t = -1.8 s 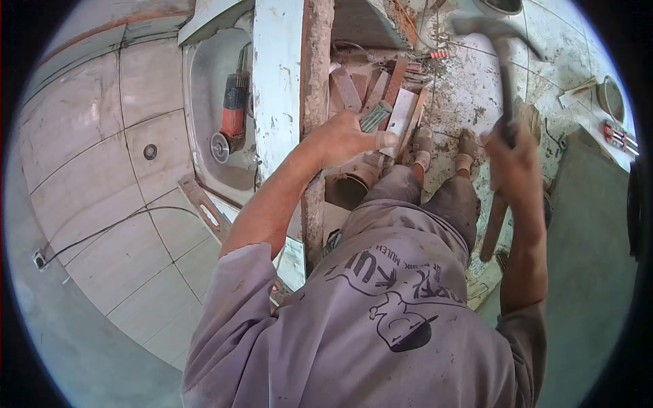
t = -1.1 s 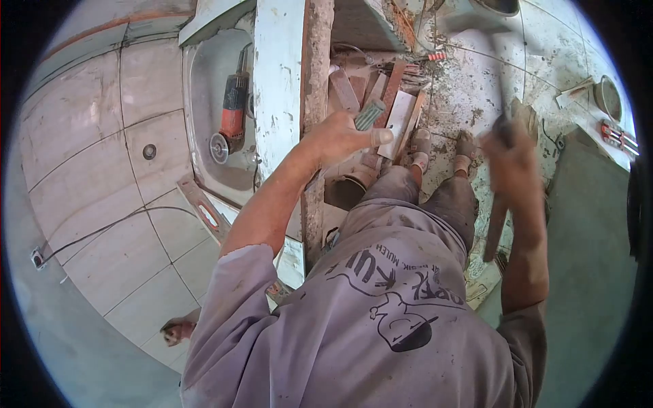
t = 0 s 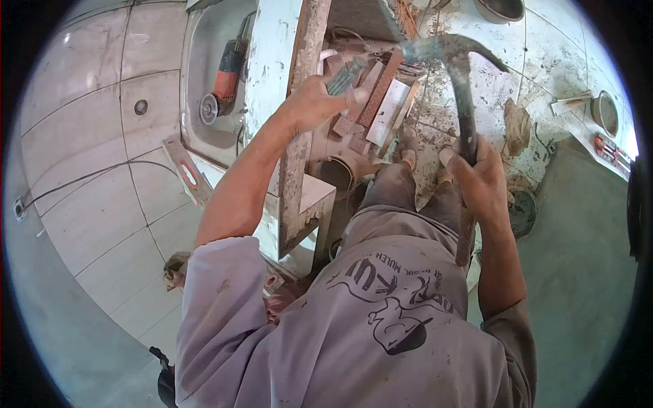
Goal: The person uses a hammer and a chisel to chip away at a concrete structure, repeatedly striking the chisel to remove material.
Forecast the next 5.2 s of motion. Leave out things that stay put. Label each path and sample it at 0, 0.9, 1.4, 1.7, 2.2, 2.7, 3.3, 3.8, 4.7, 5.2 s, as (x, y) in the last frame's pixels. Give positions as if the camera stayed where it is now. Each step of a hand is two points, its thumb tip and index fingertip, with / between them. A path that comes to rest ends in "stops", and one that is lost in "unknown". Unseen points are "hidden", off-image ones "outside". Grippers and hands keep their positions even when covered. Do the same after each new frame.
claw hammer: (465, 110) (504, 104) (438, 106) (431, 109) (466, 110) (437, 126) (500, 116) (440, 110) (493, 102) (477, 97)
ribbed metal chisel: (337, 86) (348, 98) (336, 90) (348, 100) (338, 87) (339, 91) (339, 92) (336, 90) (342, 86) (341, 80)
left hand: (365, 96)/(338, 108) (374, 113)/(345, 119) (366, 96)/(338, 110) (375, 114)/(346, 116) (366, 98)/(340, 110) (371, 103)/(339, 110) (371, 114)/(338, 119) (366, 105)/(335, 113) (374, 98)/(342, 104) (373, 91)/(339, 102)
right hand: (454, 147)/(461, 148) (470, 131)/(471, 134) (443, 141)/(449, 143) (442, 133)/(448, 138) (448, 143)/(454, 148) (430, 161)/(433, 159) (468, 148)/(471, 151) (440, 144)/(448, 147) (466, 127)/(471, 134) (462, 128)/(465, 135)

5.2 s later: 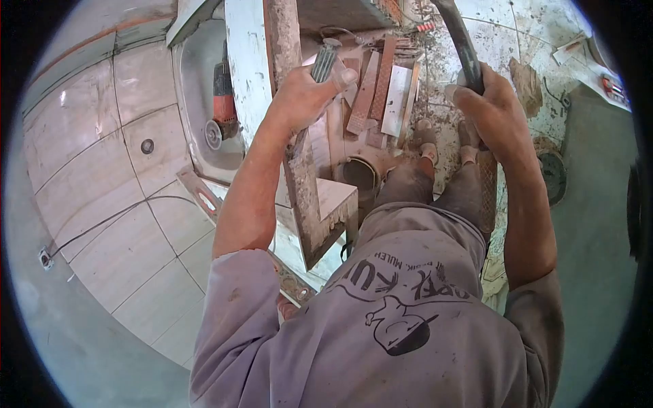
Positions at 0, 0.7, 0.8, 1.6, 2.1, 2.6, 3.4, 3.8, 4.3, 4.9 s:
claw hammer: (466, 51) (481, 52) (436, 85) (453, 61) (477, 43) (435, 83) (470, 49) (474, 41) (448, 73) (470, 48)
ribbed metal chisel: (319, 73) (331, 89) (335, 91) (330, 92) (334, 92) (338, 96) (330, 101) stops
left hand: (355, 75)/(326, 98) (368, 98)/(335, 116) (371, 100)/(338, 115) (363, 96)/(335, 107) (364, 104)/(337, 114) (370, 106)/(335, 123) (362, 112)/(340, 120) (354, 113)/(331, 124) stops
right hand: (460, 91)/(467, 97) (462, 88)/(469, 90) (452, 115)/(459, 114) (460, 103)/(467, 103) (465, 80)/(476, 87) (449, 118)/(455, 115) (455, 95)/(463, 95) (452, 83)/(461, 90) (443, 111)/(455, 115) (452, 94)/(459, 98)

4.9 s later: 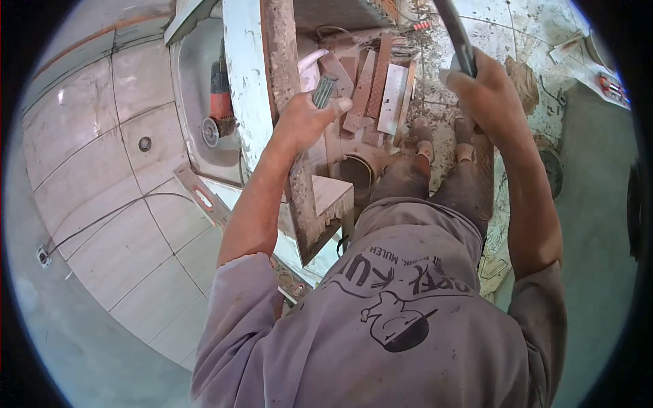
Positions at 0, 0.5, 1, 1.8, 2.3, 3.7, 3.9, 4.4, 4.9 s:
claw hammer: (461, 43) (417, 88) (426, 88) (454, 82) (493, 83) (450, 82) (451, 92) (495, 83) (433, 114)
ribbed metal chisel: (320, 99) (327, 101) (327, 104) (315, 69) (338, 86) (327, 91) (327, 98) (334, 99) (349, 109)
left hand: (350, 107)/(328, 116) (353, 110)/(329, 121) (353, 110)/(328, 124) (351, 66)/(328, 83) (370, 93)/(339, 107) (361, 94)/(340, 100) (359, 103)/(334, 115) (364, 106)/(340, 109) (378, 118)/(346, 126)
right hand: (444, 87)/(451, 92) (417, 115)/(424, 111) (439, 132)/(440, 126) (448, 121)/(454, 120) (467, 116)/(471, 117) (445, 117)/(455, 121) (442, 124)/(450, 125) (473, 111)/(480, 117) (447, 134)/(458, 137)

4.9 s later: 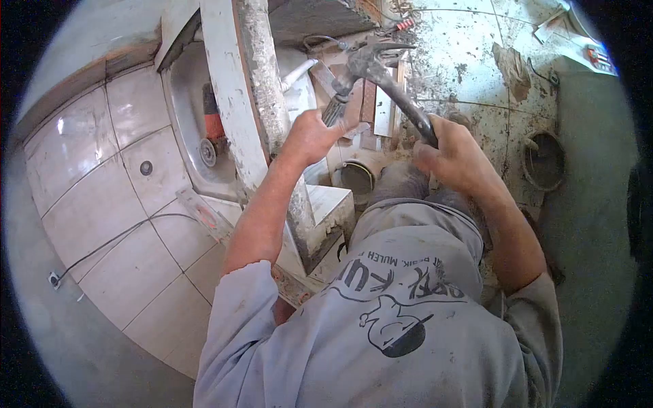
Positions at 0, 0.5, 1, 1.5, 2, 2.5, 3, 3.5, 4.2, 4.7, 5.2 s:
claw hammer: (410, 110) (416, 112) (436, 105) (464, 94) (414, 129) (437, 110) (458, 104) (439, 119) (428, 124) (485, 147) (512, 141)
ribbed metal chisel: (331, 116) (328, 118) (316, 115) (316, 122) (334, 129) (325, 127) (321, 131) (317, 126) (323, 130) (356, 115) (391, 67)
left hand: (359, 122)/(330, 133) (358, 123)/(333, 137) (347, 117)/(319, 134) (349, 126)/(326, 133) (368, 140)/(339, 142) (354, 132)/(334, 130) (354, 135)/(334, 141) (349, 130)/(326, 141) (348, 138)/(330, 138) (389, 123)/(369, 115) (426, 84)/(402, 91)
right hand: (426, 129)/(440, 130) (428, 150)/(430, 143) (430, 140)/(441, 140) (449, 124)/(460, 127) (428, 153)/(438, 148) (440, 143)/(445, 136) (452, 140)/(460, 135) (440, 158)/(445, 153) (430, 161)/(439, 148) (480, 183)/(481, 185) (501, 173)/(498, 164)

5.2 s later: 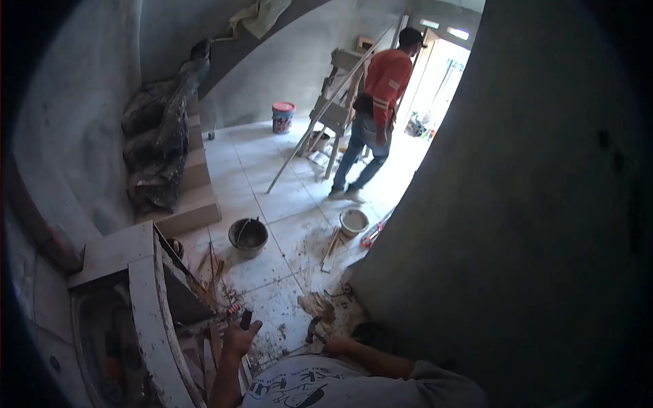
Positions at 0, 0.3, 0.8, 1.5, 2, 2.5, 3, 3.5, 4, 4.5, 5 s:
claw hammer: (321, 339) (317, 335) (316, 340) (316, 345) (316, 345) (299, 280) (295, 311) (312, 352) (299, 337) (302, 363) (298, 366)
ribbed metal chisel: (245, 321) (236, 313) (235, 315) (233, 315) (238, 319) (230, 323) (241, 340) (251, 351) (200, 355) (201, 362) (209, 363)
left hand: (260, 323)/(251, 331) (251, 315)/(244, 326) (249, 317)/(239, 315) (241, 322)/(238, 320) (248, 322)/(246, 323) (245, 325)/(237, 331) (254, 343)/(242, 342) (262, 349)/(246, 352) (211, 347)/(210, 356) (213, 357)/(210, 364) (221, 360)/(214, 366)
right hand: (327, 357)/(324, 355) (320, 352)/(320, 347) (323, 356)/(321, 353) (318, 358)/(315, 355) (315, 357)/(317, 352) (301, 294)/(304, 304) (299, 322)/(306, 333) (315, 359)/(322, 362) (299, 343)/(306, 347) (304, 370)/(305, 370) (301, 375)/(304, 376)

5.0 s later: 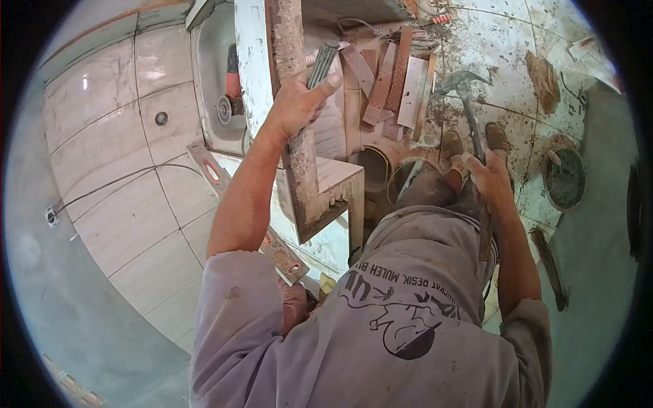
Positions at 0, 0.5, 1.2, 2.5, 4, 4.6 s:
claw hammer: (476, 141) (474, 134) (448, 106) (486, 95) (475, 101) (446, 126)
ribbed metal chisel: (316, 78) (329, 81) (337, 88) (331, 83) (328, 86) (345, 99)
left hand: (337, 76)/(329, 82) (347, 85)/(335, 99) (363, 100)/(347, 106) (354, 94)/(333, 107) (352, 97)/(338, 104) (370, 121)/(346, 123)
right hand: (469, 158)/(473, 161) (465, 152)/(466, 154) (463, 133)/(465, 142) (475, 124)/(476, 131) (460, 133)/(460, 138) (454, 163)/(462, 160)

